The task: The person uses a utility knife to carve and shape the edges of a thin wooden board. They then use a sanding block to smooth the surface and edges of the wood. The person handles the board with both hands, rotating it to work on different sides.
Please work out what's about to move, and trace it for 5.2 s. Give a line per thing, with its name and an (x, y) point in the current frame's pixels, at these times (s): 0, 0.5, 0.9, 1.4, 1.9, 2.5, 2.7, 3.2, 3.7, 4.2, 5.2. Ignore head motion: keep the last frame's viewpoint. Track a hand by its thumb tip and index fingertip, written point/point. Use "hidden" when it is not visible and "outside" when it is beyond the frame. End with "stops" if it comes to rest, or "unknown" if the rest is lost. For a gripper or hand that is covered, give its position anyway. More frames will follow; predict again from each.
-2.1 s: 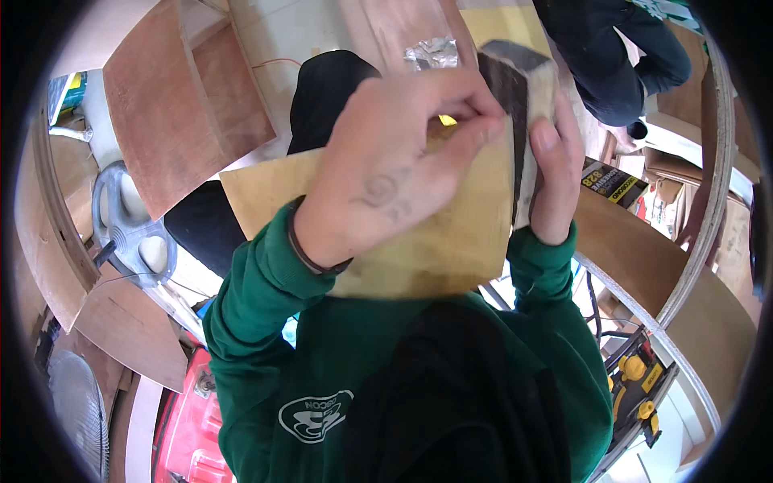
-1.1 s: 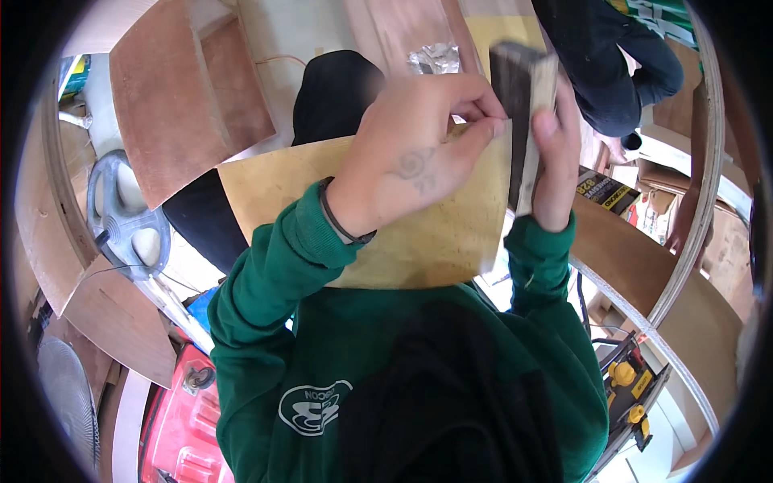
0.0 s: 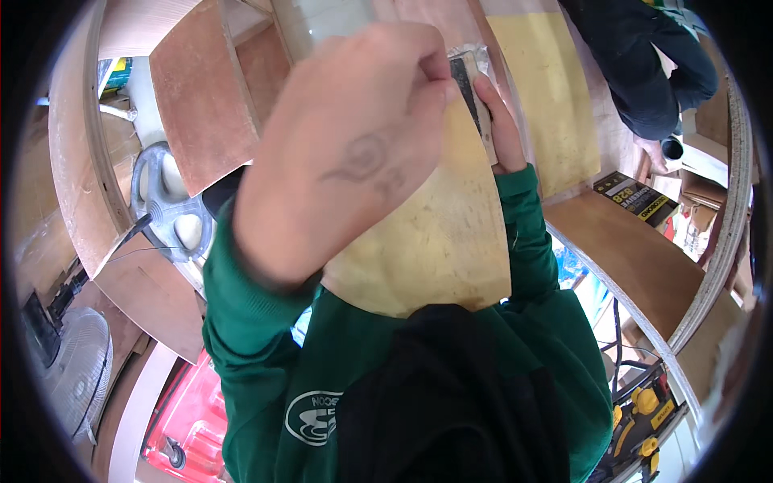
thin wooden board: (417, 235) (372, 198) (364, 197) (365, 204) (368, 205) (367, 206) (360, 207) (363, 213) (359, 214) (355, 213) (349, 209)
sanding block: (471, 103) (444, 106) (432, 105) (404, 113) (414, 118) (414, 122) (422, 135) (396, 102) (414, 134) stops
left hand: (439, 92)/(427, 86) (385, 68)/(379, 68) (382, 91)/(375, 92) (378, 102)/(375, 103) (375, 103)/(373, 104) (380, 103)/(376, 104) (373, 103)/(371, 105) (376, 107)/(373, 107) (374, 110)/(373, 110) stops
right hand: (480, 82)/(450, 73) (449, 78)/(433, 75) (436, 89)/(427, 73) (405, 96)/(393, 79) (410, 94)/(399, 79) (407, 100)/(395, 85) (411, 109)/(401, 95) (403, 100)/(391, 83) (401, 107)/(391, 91) (405, 110)/(397, 92) (399, 108)/(391, 90)

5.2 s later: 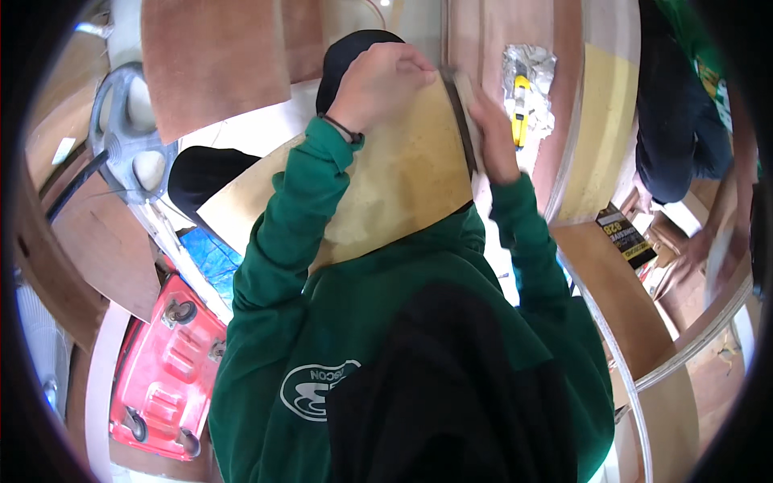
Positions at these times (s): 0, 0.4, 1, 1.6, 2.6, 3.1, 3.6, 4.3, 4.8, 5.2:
thin wooden board: (368, 187) (372, 189) (390, 191) (382, 191) (372, 198) (373, 195) (380, 189) (382, 188) (405, 226) (390, 314)
sanding block: (463, 118) (447, 73) (529, 159) (516, 124) (470, 146) (467, 174) (510, 196) (544, 241) stops
yellow utility knife: (519, 106) (519, 106) (519, 106) (519, 106) (519, 106) (519, 106) (519, 106) (519, 93) (531, 165) (560, 264)
left hand: (424, 76)/(422, 73) (422, 78)/(424, 74) (433, 91)/(438, 88) (434, 89)/(436, 88) (428, 94)/(428, 92) (428, 95)/(425, 93) (431, 98)/(431, 93) (429, 106)/(443, 107) (448, 175)/(454, 159) (448, 301)/(472, 275)
right hand: (458, 90)/(449, 64) (435, 55)/(420, 27) (489, 145)/(483, 114) (461, 86)/(451, 53) (454, 89)/(447, 53) (455, 98)/(445, 64) (498, 195)/(512, 174) (508, 99)/(529, 89) (513, 170)/(510, 148) (484, 270)/(485, 250)

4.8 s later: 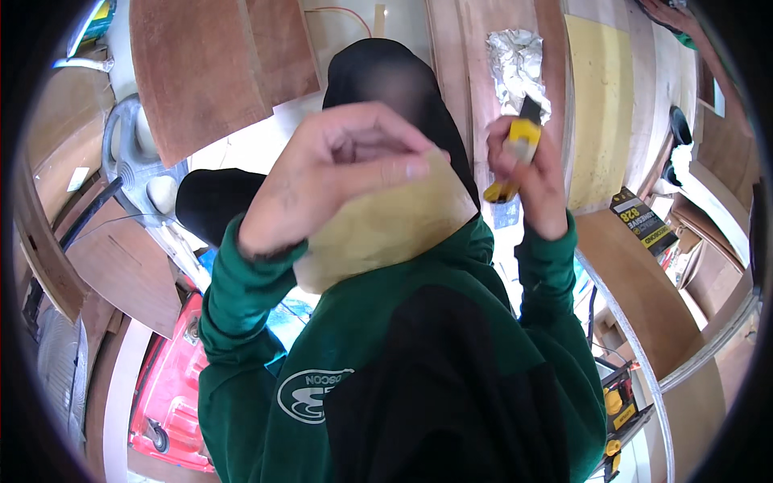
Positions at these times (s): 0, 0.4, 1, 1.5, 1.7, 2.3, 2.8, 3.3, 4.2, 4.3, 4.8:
thin wooden board: (380, 227) (342, 315) (416, 332) (390, 358) (388, 347) (417, 288) stops
yellow utility knife: (516, 149) (537, 256) (555, 397) (562, 344) (625, 326) (580, 339) (563, 337) (558, 341) (592, 336) (592, 338) (596, 343)
left hand: (418, 168)/(428, 152) (412, 302)/(425, 270) (470, 384)/(455, 260) (504, 335)/(515, 209) (502, 312)/(521, 241) (503, 355)/(537, 308) (504, 356)/(532, 317) (499, 356)/(530, 315) (494, 357)/(519, 323) (495, 359)/(520, 326) (499, 360)/(533, 337)
right hand: (502, 159)/(497, 136) (463, 267)/(452, 243) (503, 306)/(491, 311) (518, 270)/(523, 233) (583, 278)/(635, 230) (553, 348)/(563, 304) (534, 357)/(559, 313) (527, 363)/(556, 322) (560, 341)/(566, 327) (561, 343)/(565, 330) (565, 345)/(572, 334)

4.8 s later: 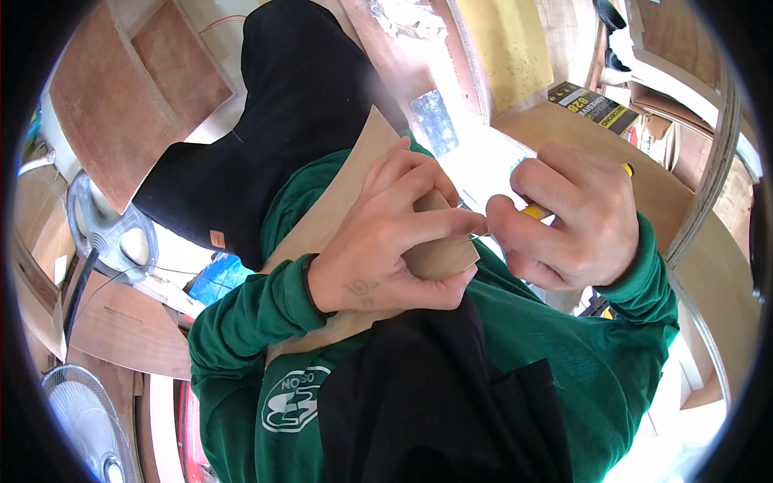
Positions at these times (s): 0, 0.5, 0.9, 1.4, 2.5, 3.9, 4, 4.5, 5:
thin wooden board: (332, 220) (330, 220) (328, 219) (331, 221) (355, 305) (356, 307) (357, 306) (391, 243) (389, 226)
yellow utility knife: (535, 211) (541, 209) (529, 202) (518, 206) (468, 195) (482, 222) (483, 183) (420, 195) (422, 178)
left hand: (451, 275)/(477, 237) (447, 272)/(472, 231) (447, 272)/(470, 228) (448, 268)/(466, 222) (432, 245)/(443, 185) (439, 240)/(420, 147) (438, 247)/(425, 155) (426, 255)/(409, 155) (421, 241)/(402, 141)
right hand: (520, 237)/(514, 217) (520, 239)/(513, 220) (515, 231)/(506, 213) (512, 227)/(510, 208) (479, 206)/(475, 183) (482, 222)/(483, 208) (485, 193)/(487, 180) (465, 216)/(467, 199) (456, 201)/(452, 175)

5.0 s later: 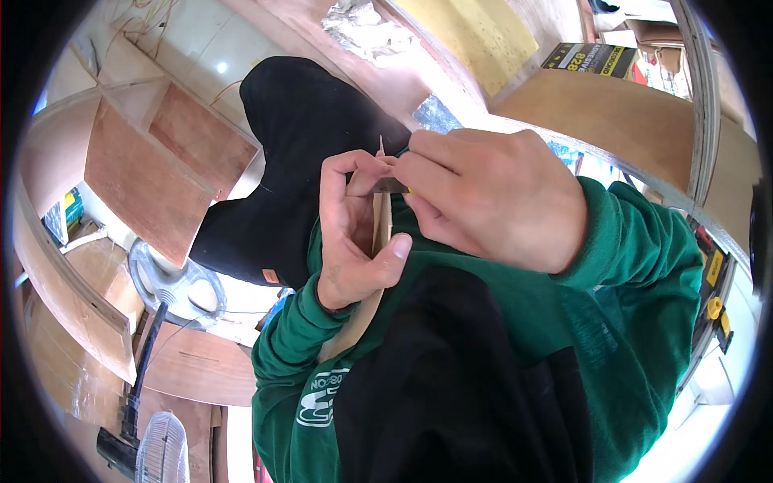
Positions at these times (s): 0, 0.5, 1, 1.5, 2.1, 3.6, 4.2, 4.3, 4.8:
thin wooden board: (378, 235) (393, 232) (344, 245) (344, 250) (347, 251) (351, 249) stops
yellow utility knife: (396, 186) (463, 179) (474, 203) (481, 186) (516, 226) (520, 175) (522, 175) (540, 155) (503, 188)
left hand: (409, 242)/(373, 160) (436, 244)/(393, 159) (457, 244)/(413, 155) (467, 244)/(427, 161) (475, 257)/(438, 166) (477, 250)/(463, 211) (479, 248)/(456, 199) (482, 250)/(455, 196) (482, 252)/(459, 202)
right hand: (437, 198)/(420, 176) (461, 194)/(458, 180) (478, 210)/(458, 193) (489, 192)/(469, 179) (517, 225)/(504, 221) (522, 203)/(487, 196) (513, 203)/(485, 191) (506, 195)/(486, 180) (491, 204)/(489, 190)

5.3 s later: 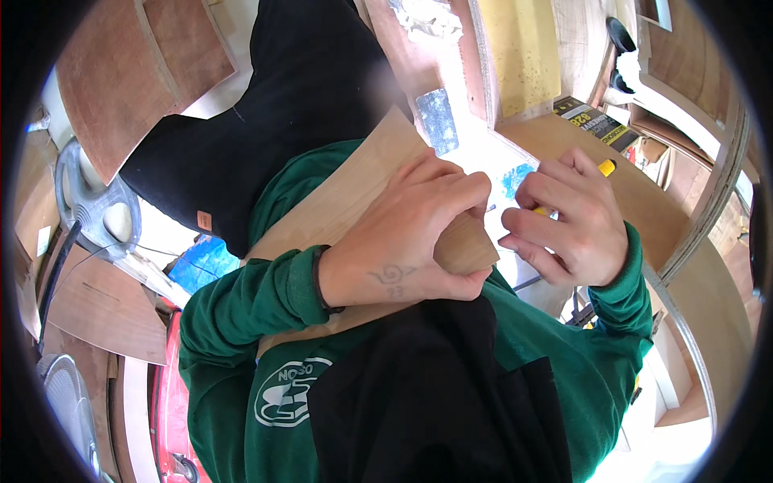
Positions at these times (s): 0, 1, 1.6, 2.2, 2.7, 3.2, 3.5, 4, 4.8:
thin wooden board: (336, 217) (341, 216) (339, 215) (336, 217) (337, 212) (414, 226) (418, 225) (420, 222) (227, 189)
yellow utility knife: (546, 208) (544, 205) (559, 191) (539, 211) (500, 206) (486, 227) (474, 194) (516, 204) (392, 120)
left hand: (472, 267)/(482, 218) (462, 270)/(476, 218) (462, 269)/(476, 217) (462, 262)/(474, 211) (451, 270)/(471, 195) (449, 255)/(458, 207) (452, 255)/(455, 201) (455, 253)/(463, 195) (188, 127)/(211, 79)
right hand: (511, 242)/(522, 228) (507, 236)/(522, 224) (502, 233)/(516, 220) (503, 230)/(515, 217) (485, 223)/(489, 212) (492, 235)/(498, 224) (481, 206)/(489, 194) (482, 212)/(492, 200) (362, 68)/(346, 56)

